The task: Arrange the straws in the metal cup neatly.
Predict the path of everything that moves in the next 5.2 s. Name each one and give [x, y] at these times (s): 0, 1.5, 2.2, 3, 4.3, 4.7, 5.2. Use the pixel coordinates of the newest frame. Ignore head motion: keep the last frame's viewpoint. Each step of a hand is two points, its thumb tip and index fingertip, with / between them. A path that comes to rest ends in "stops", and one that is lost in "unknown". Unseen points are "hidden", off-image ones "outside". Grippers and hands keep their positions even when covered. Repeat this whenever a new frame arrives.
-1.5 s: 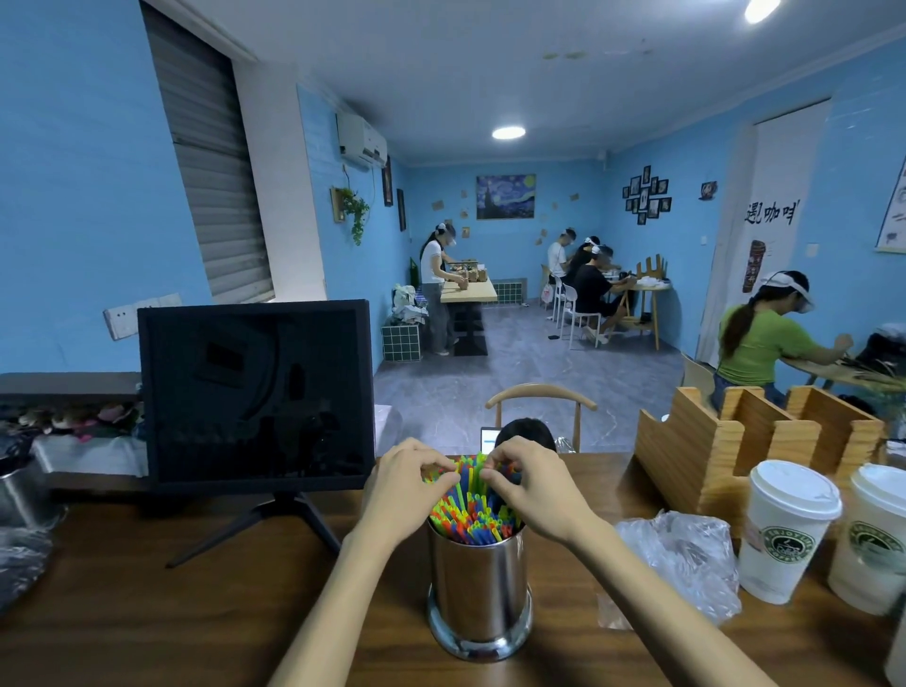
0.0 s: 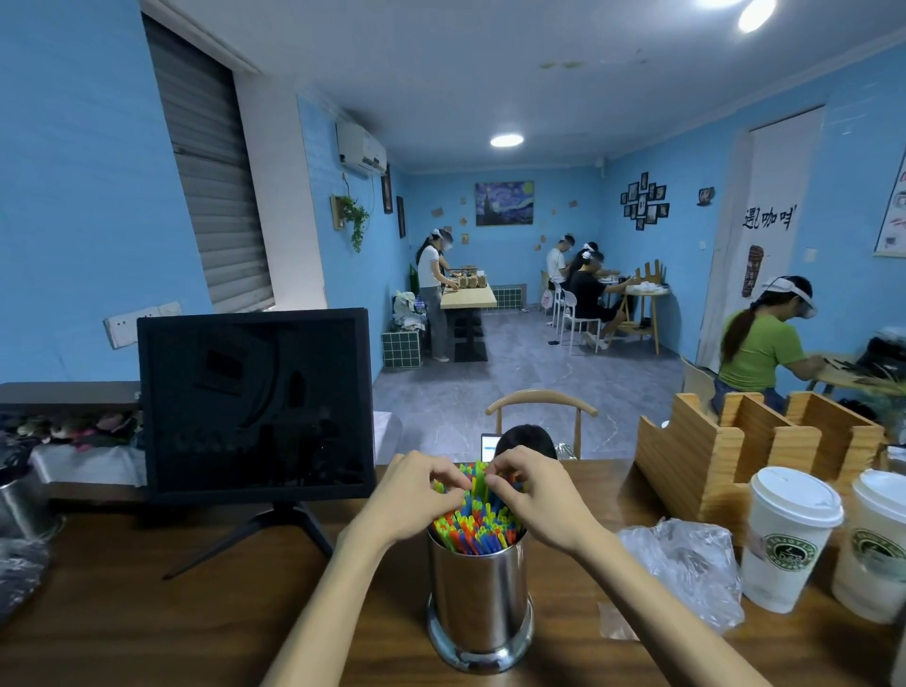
blue plastic straw: hidden [477, 435] [440, 457] hidden hidden hidden hidden
yellow plastic straw: hidden [501, 409] [515, 427] hidden hidden hidden hidden
red plastic straw: hidden hidden hidden hidden [444, 419] [505, 421] hidden
left hand: [467, 488]/[473, 485] [408, 424]/[405, 422] [404, 404]/[406, 396] [511, 524]/[480, 467] [403, 385]/[395, 376] [445, 462]/[442, 460] [445, 461]/[455, 452]
right hand: [488, 477]/[489, 480] [528, 423]/[530, 421] [518, 407]/[516, 398] [493, 452]/[476, 475] [502, 445]/[488, 477] [538, 395]/[531, 403] [473, 458]/[473, 459]

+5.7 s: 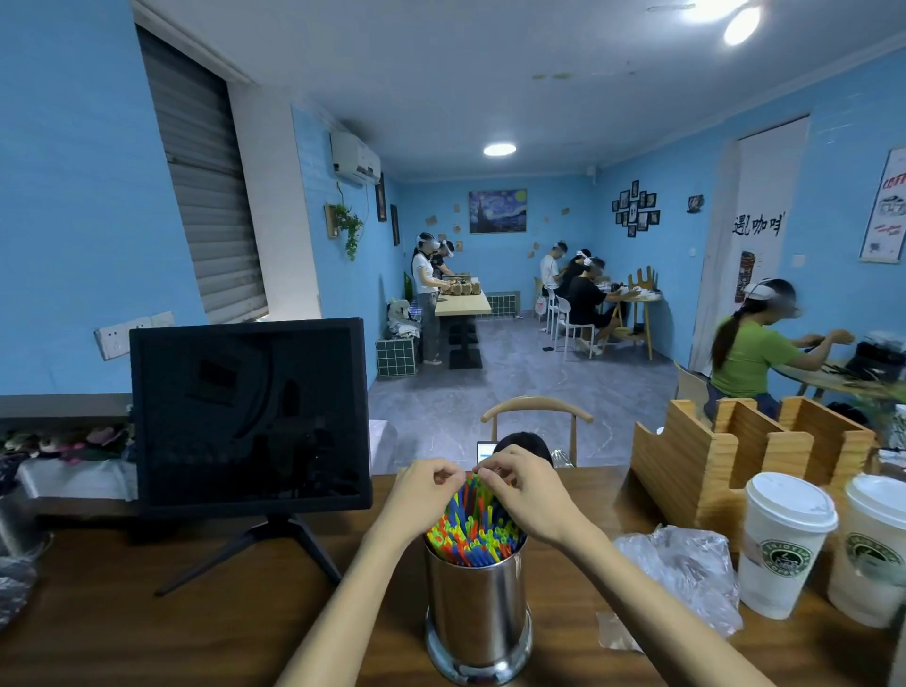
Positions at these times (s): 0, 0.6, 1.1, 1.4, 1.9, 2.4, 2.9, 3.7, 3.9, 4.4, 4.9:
green plastic straw: hidden [454, 456] [470, 416] [513, 427] [493, 466] hidden hidden hidden hidden hidden hidden
left hand: [461, 469]/[466, 477] [443, 400]/[456, 402] [406, 392]/[415, 393] [448, 461]/[451, 466] [446, 468]/[452, 486] [456, 467]/[465, 467] [457, 480]/[458, 479] [443, 464]/[456, 445] [448, 464]/[457, 443] [449, 456]/[449, 433] [448, 462]/[447, 455]
right hand: [482, 468]/[475, 474] [481, 461]/[469, 452] [528, 440]/[515, 451] [556, 399]/[551, 401] [486, 445]/[484, 409] [484, 475]/[483, 480] [485, 478]/[481, 474] [483, 481]/[479, 472] [477, 475]/[475, 463] [441, 475]/[450, 483] [441, 470]/[446, 479]

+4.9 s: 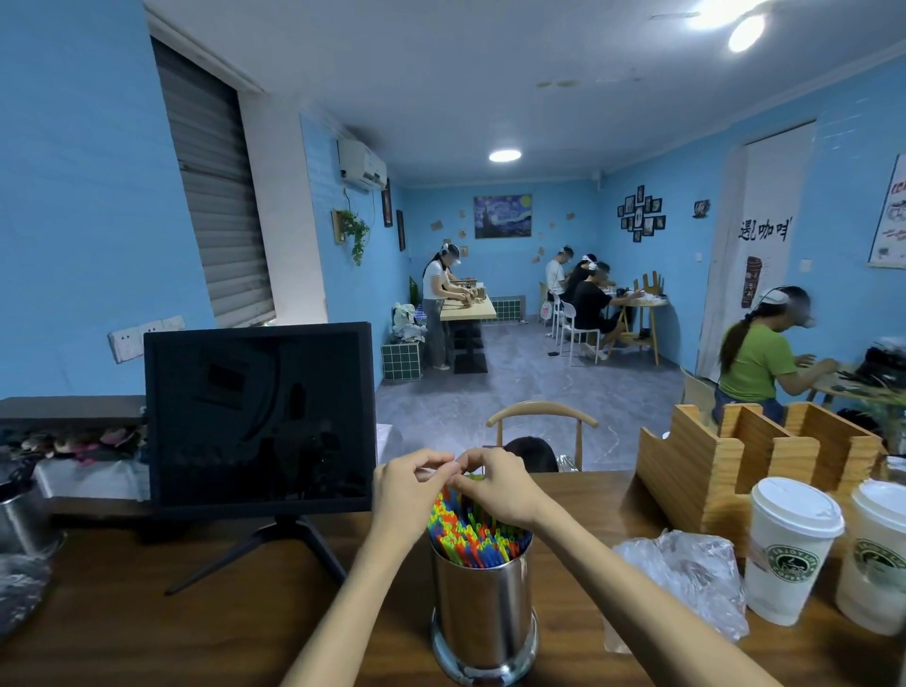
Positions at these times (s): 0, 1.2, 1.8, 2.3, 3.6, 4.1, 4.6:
blue plastic straw: hidden hidden hidden hidden [452, 427] [426, 434] [458, 467]
left hand: [454, 464]/[453, 458] [446, 493]/[447, 496] [446, 491]/[447, 495] [447, 491]/[449, 495] [423, 440]/[421, 435] [386, 424]/[357, 410] [460, 460]/[459, 418]
right hand: [447, 472]/[452, 481] [448, 478]/[464, 484] [446, 479]/[469, 487] [461, 472]/[466, 482] [523, 397]/[513, 412] [493, 462]/[494, 475] [475, 475]/[479, 486]

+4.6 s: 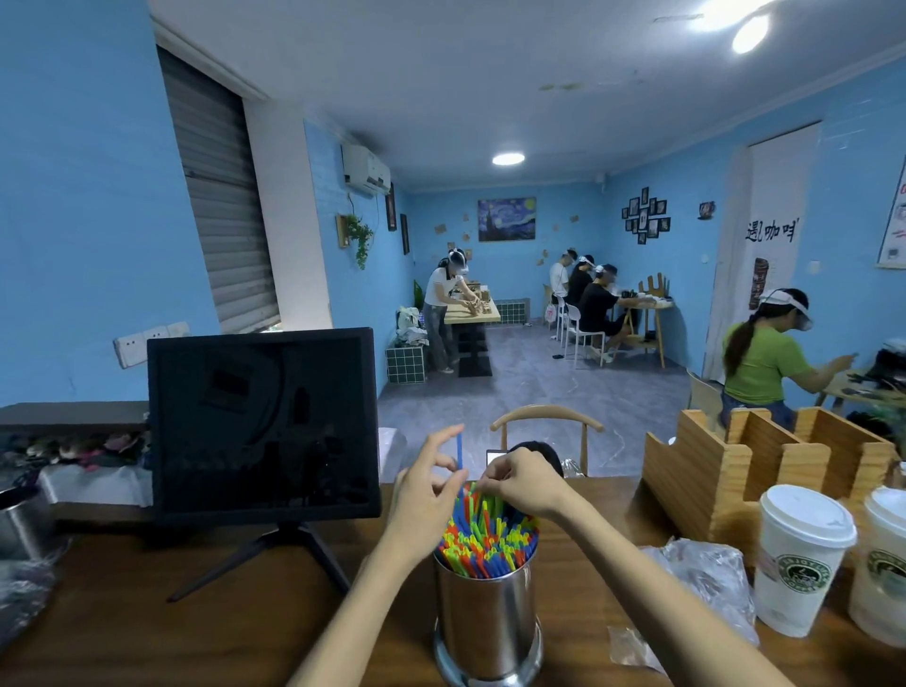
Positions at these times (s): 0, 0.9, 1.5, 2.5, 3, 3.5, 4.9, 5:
yellow plastic straw: hidden [501, 424] [448, 455] hidden hidden hidden hidden hidden
left hand: [462, 468]/[461, 426] [446, 451]/[460, 465] [421, 410]/[415, 405] [467, 485]/[476, 474] stops
right hand: [477, 483]/[482, 493] [564, 377]/[556, 385] [481, 502]/[494, 508] [511, 484]/[494, 483] [504, 487]/[495, 487] [524, 478]/[498, 485] [520, 480]/[490, 481] [517, 479]/[487, 478]

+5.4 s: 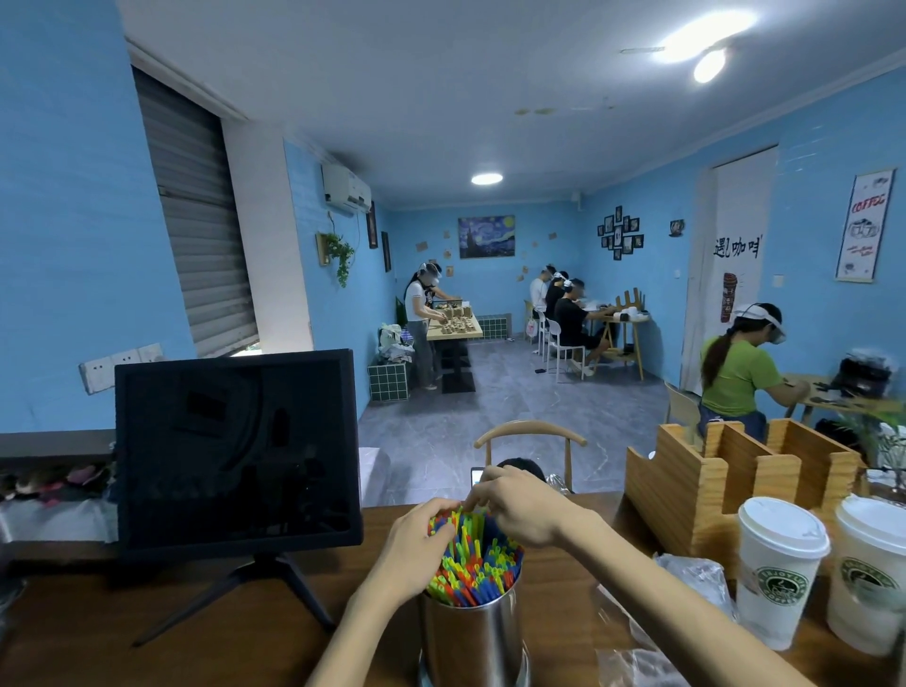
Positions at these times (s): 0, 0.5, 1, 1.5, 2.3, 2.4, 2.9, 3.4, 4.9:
green plastic straw: hidden hidden hidden hidden hidden hidden [472, 523] [466, 529] [481, 476]
left hand: [450, 516]/[459, 503] [444, 520]/[446, 502] [445, 525]/[447, 507] [428, 518]/[441, 512] [431, 523]/[440, 516] [436, 525]/[443, 519] [442, 510]/[441, 530] [439, 528]/[436, 530] [384, 420]/[383, 437]
right hand: [501, 508]/[469, 508] [445, 515]/[451, 513] [453, 520]/[451, 519] [457, 517]/[456, 517] [470, 510]/[471, 513] [475, 507]/[476, 510] [493, 485]/[493, 486] [484, 487]/[478, 491] [494, 406]/[508, 421]

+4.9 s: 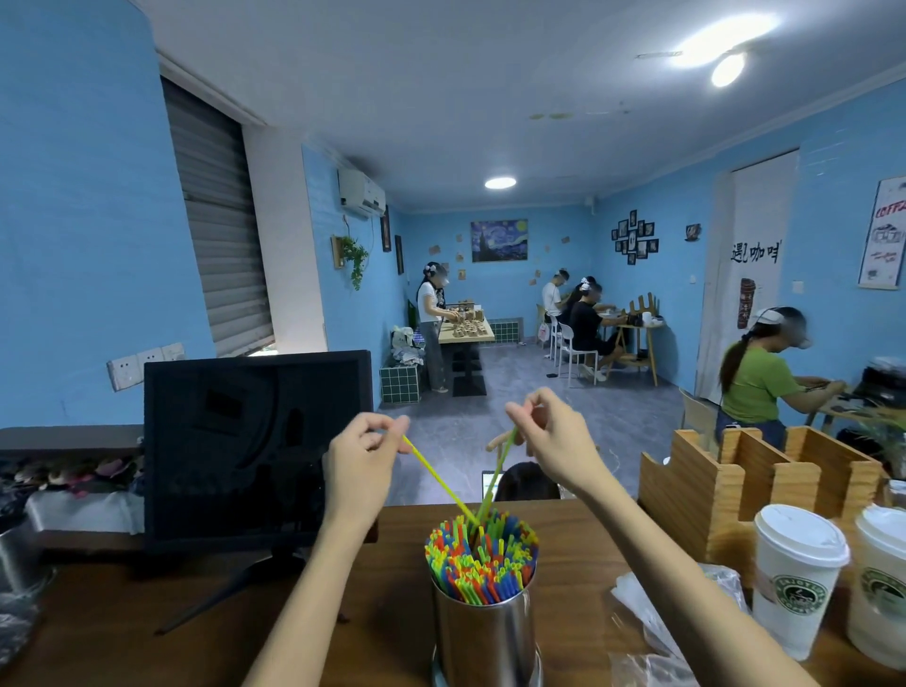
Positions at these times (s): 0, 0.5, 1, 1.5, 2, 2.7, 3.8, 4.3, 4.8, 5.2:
yellow plastic straw: [439, 480] [455, 423] [465, 414] [485, 446] [484, 481] hidden hidden hidden hidden hidden
green plastic straw: [497, 476] [468, 413] [460, 425] [491, 459] [492, 490] hidden hidden hidden hidden hidden
small bunch of colorful straws: hidden hidden hidden hidden hidden hidden hidden hidden [464, 559] [471, 538]
left hand: [403, 420]/[401, 436] [418, 475]/[405, 479] [468, 495]/[464, 484] [486, 519]/[488, 513] [480, 529]/[482, 517] [437, 535]/[447, 529] [437, 536]/[447, 528] [435, 539]/[446, 529] [435, 540]/[448, 532] [445, 533]/[450, 528]
right hand: [510, 407]/[524, 423] [519, 461]/[521, 457] [461, 500]/[466, 511] [469, 457]/[479, 388] [472, 484]/[470, 428] [474, 525]/[465, 512] [441, 560]/[457, 547] [444, 553]/[461, 541] [448, 551]/[457, 559] [452, 501]/[461, 509]

